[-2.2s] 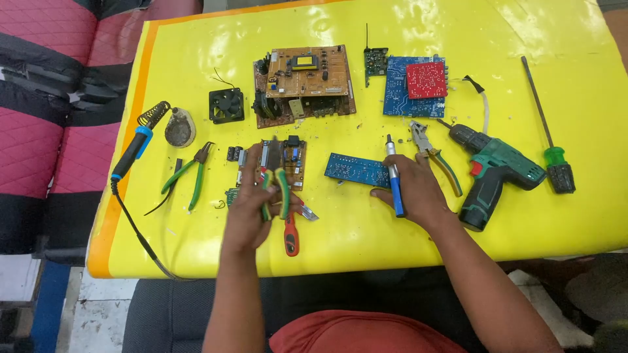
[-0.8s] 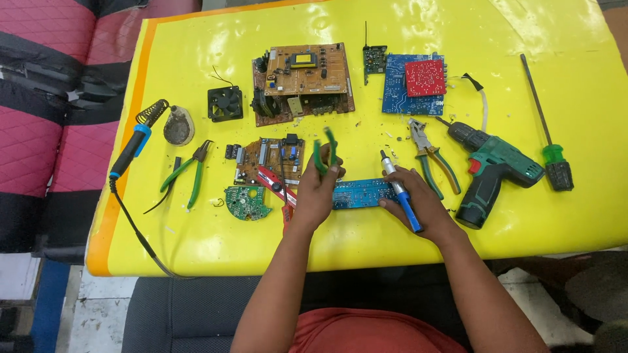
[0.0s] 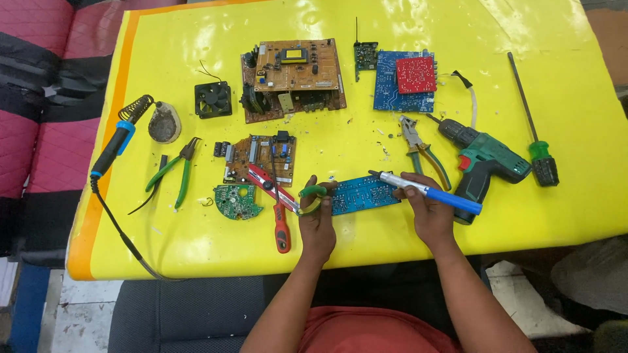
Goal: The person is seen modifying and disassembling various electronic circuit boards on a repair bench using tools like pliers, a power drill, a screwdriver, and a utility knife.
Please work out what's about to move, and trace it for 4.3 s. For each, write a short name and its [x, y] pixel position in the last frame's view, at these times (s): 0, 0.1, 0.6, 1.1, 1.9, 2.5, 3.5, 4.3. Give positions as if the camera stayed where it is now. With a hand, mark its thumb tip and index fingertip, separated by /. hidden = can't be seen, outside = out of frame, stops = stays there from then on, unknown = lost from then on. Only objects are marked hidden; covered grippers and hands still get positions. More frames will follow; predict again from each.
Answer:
blue and silver desoldering pump: [427, 192] [428, 199] [430, 206] stops
left hand: [324, 199]/[314, 178] [326, 201]/[314, 178] [332, 200]/[333, 187] [327, 198]/[329, 185] [328, 198]/[329, 185] [328, 198]/[330, 184] [318, 198]/[320, 186] [324, 197]/[326, 187]
right hand: [408, 187]/[402, 176] [400, 190]/[405, 181] [397, 198]/[400, 197] [388, 200]/[393, 194] [390, 198]/[392, 193] [385, 202]/[388, 198] stops

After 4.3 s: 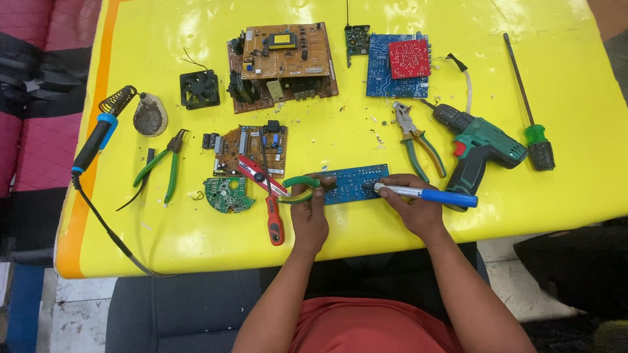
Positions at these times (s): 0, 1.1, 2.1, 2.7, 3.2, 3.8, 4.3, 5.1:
blue and silver desoldering pump: [424, 194] [430, 190] [426, 194] [421, 197] [420, 198] [411, 199] stops

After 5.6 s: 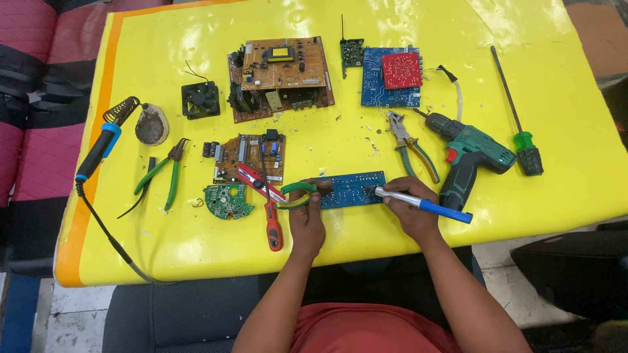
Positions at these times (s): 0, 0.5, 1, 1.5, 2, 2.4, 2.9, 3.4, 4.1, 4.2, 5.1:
green and yellow handled cutters: [303, 191] [301, 192] [299, 193] [300, 192] [300, 192] [301, 192] [301, 193] [302, 192] [304, 193] [301, 192] [319, 195]
blue and silver desoldering pump: [421, 203] [417, 198] [427, 191] [426, 189] [423, 191] [422, 192] [421, 192] stops
left hand: [314, 194]/[317, 183] [312, 195]/[314, 183] [312, 194]/[314, 181] [312, 195]/[314, 181] [312, 194]/[315, 182] [312, 195]/[314, 182] [313, 194]/[316, 182] [314, 194]/[315, 181] [314, 196]/[316, 183] [312, 195]/[316, 183] [329, 199]/[331, 188]

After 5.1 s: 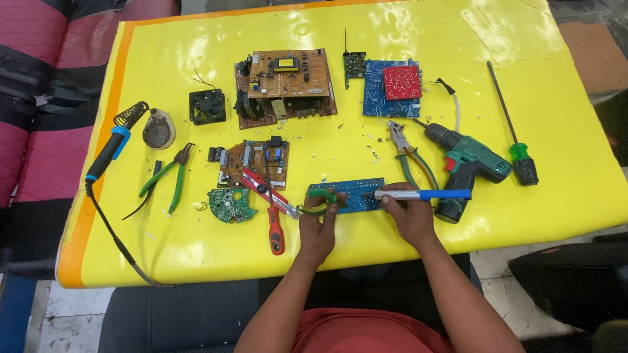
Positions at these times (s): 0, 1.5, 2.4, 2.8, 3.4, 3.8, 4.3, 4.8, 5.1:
green and yellow handled cutters: [322, 200] [303, 196] [312, 196] [311, 196] [312, 169] [320, 149] [330, 160] [324, 167] [324, 167]
blue and silver desoldering pump: [421, 194] [391, 158] [410, 174] [414, 163] [405, 165] [394, 167] [384, 159] stops
small red circuit board: [402, 82] [402, 82] [402, 82] [402, 82] [402, 82] [402, 82] [401, 80] [385, 85] [353, 157]
left hand: [331, 204]/[334, 193] [317, 200]/[315, 186] [323, 201]/[320, 185] [326, 200]/[322, 185] [324, 176]/[318, 163] [323, 161]/[312, 151] [328, 176]/[326, 156] [294, 207]/[289, 188] [306, 208]/[300, 188]
right hand: [384, 196]/[384, 190] [391, 170]/[400, 165] [369, 187]/[382, 180] [383, 182]/[394, 176] [402, 185]/[412, 172] [392, 190]/[402, 177] [400, 98]/[416, 79] [380, 111]/[394, 84] [382, 155]/[365, 155]

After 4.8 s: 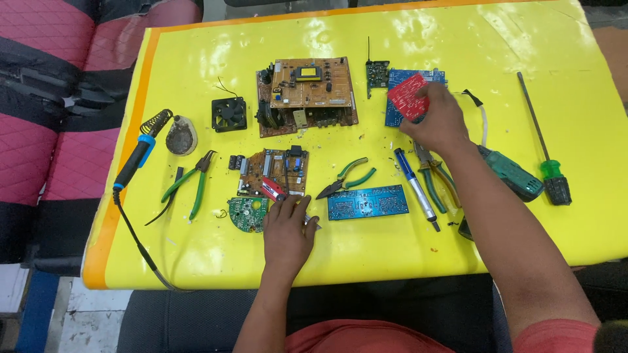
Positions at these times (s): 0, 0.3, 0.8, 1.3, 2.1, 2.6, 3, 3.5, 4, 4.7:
long narrow blue circuit board: [367, 203] [367, 203] [372, 201] [381, 200] [360, 151] stops
small red circuit board: [410, 97] [376, 171] [344, 214] [335, 239] [359, 210] [354, 206] stops
small dark green board with antenna: [378, 75] [378, 75] [378, 75] [378, 75] [378, 75] [378, 75] [378, 75] [374, 72] [377, 65] [355, 218]
left hand: [313, 218]/[309, 199] [326, 221]/[320, 200] [326, 214]/[332, 201] [329, 225]/[333, 219] [357, 195]/[363, 190] [360, 212]/[365, 203] [391, 252]/[375, 211] [389, 248]/[377, 215] [388, 246]/[376, 211] [354, 223]/[354, 205]
right hand: [404, 123]/[419, 96] [407, 170]/[387, 168] [380, 213]/[386, 188] [401, 217]/[399, 194] [368, 169]/[370, 144] [411, 128]/[422, 106] [385, 95]/[398, 69] [372, 93]/[374, 50] [379, 77]/[380, 55] [362, 224]/[351, 201]

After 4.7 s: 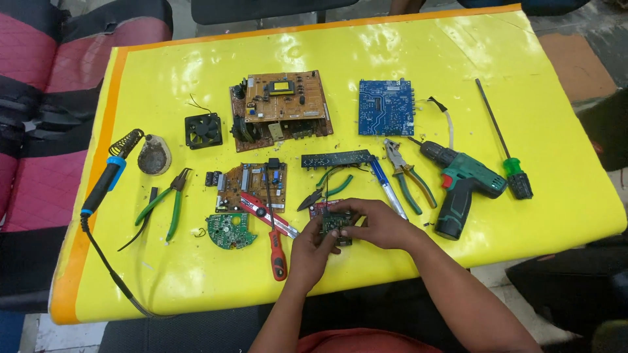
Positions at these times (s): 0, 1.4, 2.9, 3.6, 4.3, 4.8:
small dark green board with antenna: [335, 227] [308, 248] [330, 227] [343, 226] stops
red-handled screwdriver: [275, 234] [275, 234] [301, 228] [462, 231] [423, 239] [418, 244]
left hand: [335, 231]/[334, 213] [311, 253]/[302, 237] [327, 246]/[323, 229] [338, 241]/[327, 218] stops
right hand: [343, 232]/[330, 210] [343, 200]/[337, 185] [303, 234]/[284, 201] [489, 233]/[545, 222] [440, 244]/[479, 229] [423, 249]/[474, 244]

